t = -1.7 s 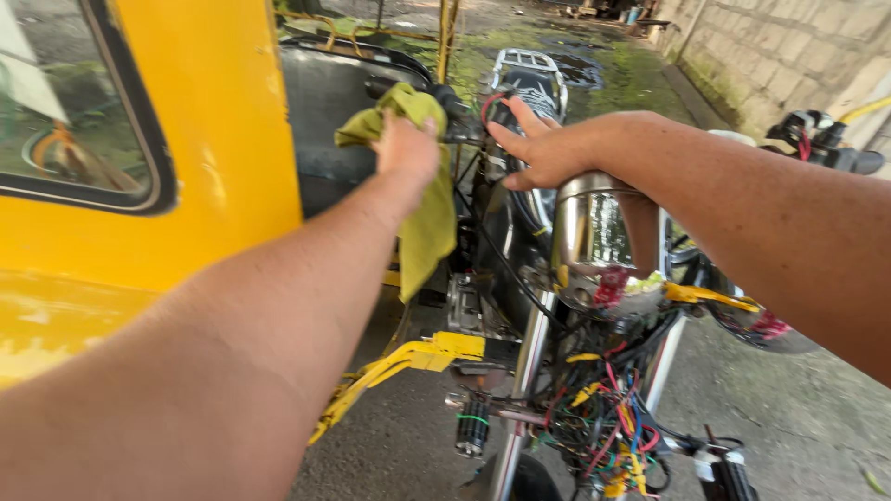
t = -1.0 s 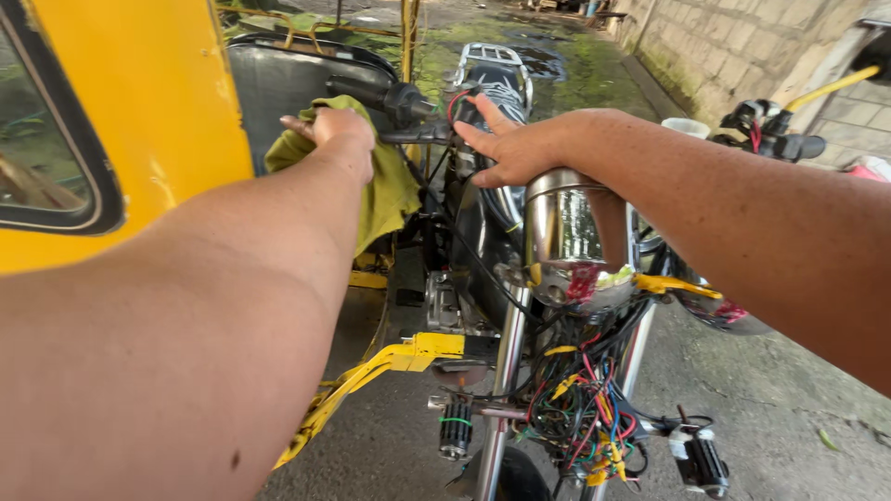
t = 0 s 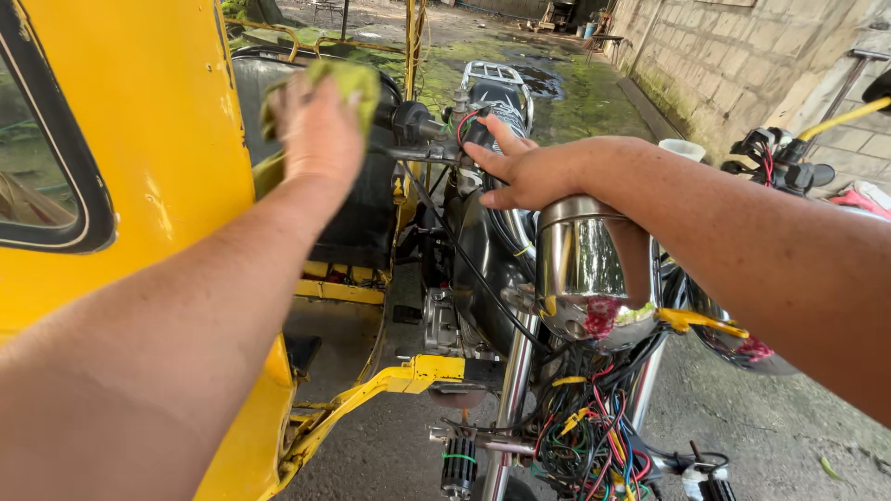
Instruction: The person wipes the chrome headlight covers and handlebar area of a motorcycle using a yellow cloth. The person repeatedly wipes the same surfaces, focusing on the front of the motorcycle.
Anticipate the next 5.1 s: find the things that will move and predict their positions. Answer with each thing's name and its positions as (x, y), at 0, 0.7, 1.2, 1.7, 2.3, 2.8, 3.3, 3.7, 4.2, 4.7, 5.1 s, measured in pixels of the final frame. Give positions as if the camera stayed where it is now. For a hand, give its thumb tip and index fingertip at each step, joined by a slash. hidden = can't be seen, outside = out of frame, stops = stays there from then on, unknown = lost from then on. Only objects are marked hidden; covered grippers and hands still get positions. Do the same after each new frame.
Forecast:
yellow-green cloth: (334, 100) (416, 160) (423, 159) (439, 163) (428, 173) (420, 148) (410, 172) (385, 134) (407, 163) (360, 140) (375, 160)
left hand: (352, 110)/(362, 86) (474, 97)/(465, 95) (444, 83)/(440, 89) (462, 84)/(444, 83) (471, 107)/(449, 99) (459, 151)/(447, 105) (428, 111)/(414, 113) (367, 68)/(362, 61) (400, 120)/(390, 98) (348, 105)/(331, 78) (369, 120)/(352, 98)
right hand: (487, 200)/(472, 143) (496, 170)/(492, 124) (500, 143)/(496, 134) (488, 147)/(480, 121) (496, 182)/(506, 113) (495, 186)/(499, 111) (493, 182)/(493, 123) (492, 173)/(495, 119) (512, 180)/(510, 127) (510, 179)/(506, 128) (503, 188)/(497, 137)

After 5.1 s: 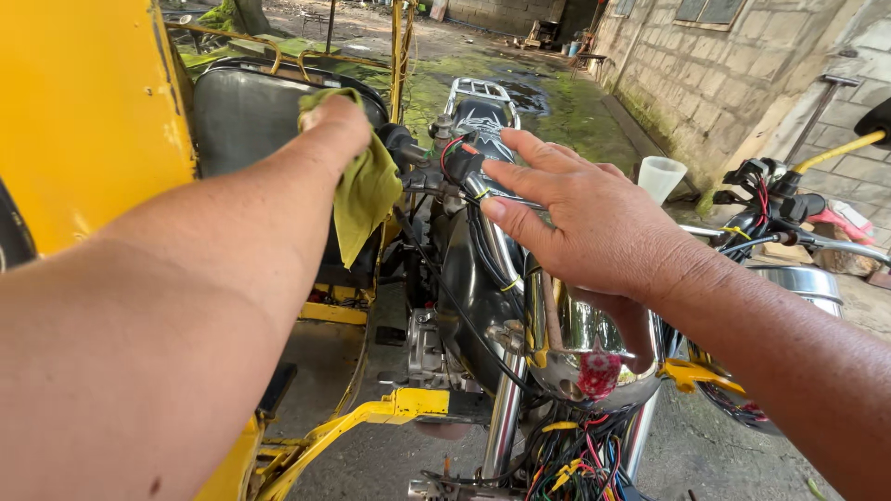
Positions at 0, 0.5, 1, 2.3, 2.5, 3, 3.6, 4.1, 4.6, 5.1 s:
yellow-green cloth: (362, 174) (367, 174) (356, 162) (365, 165) (349, 154) (355, 163) (367, 172) (364, 180) (376, 154) (351, 133)
left hand: (356, 132)/(339, 109) (383, 125)/(364, 108) (368, 114)/(349, 102) (423, 159)/(422, 134) (403, 163)/(407, 136) (400, 162)/(408, 142) (397, 163)/(416, 149) (409, 158)/(405, 142) (429, 212)/(422, 193) (409, 139)/(388, 136)
right hand: (497, 217)/(491, 161) (507, 221)/(501, 168) (498, 210)/(495, 177) (503, 215)/(502, 206) (495, 213)/(497, 200) (498, 213)/(495, 163) (505, 210)/(501, 172) (491, 204)/(518, 112) (497, 193)/(523, 110) (503, 181)/(526, 108)

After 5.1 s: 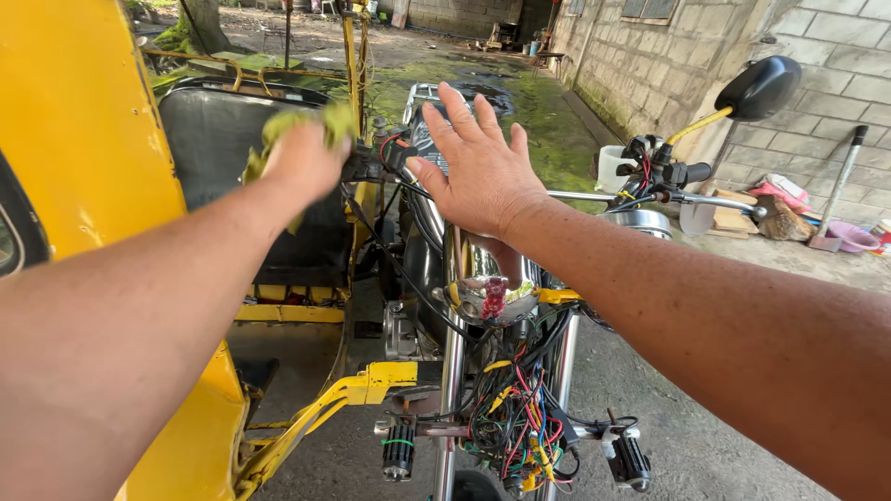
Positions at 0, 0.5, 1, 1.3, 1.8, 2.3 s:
yellow-green cloth: (299, 139) (379, 123) (372, 118) (342, 152) (340, 158) (369, 200)
left hand: (350, 140)/(333, 139) (395, 113)/(378, 113) (389, 127)/(376, 120) (381, 190)/(386, 163) (391, 190)/(378, 179) (380, 159)/(370, 147)

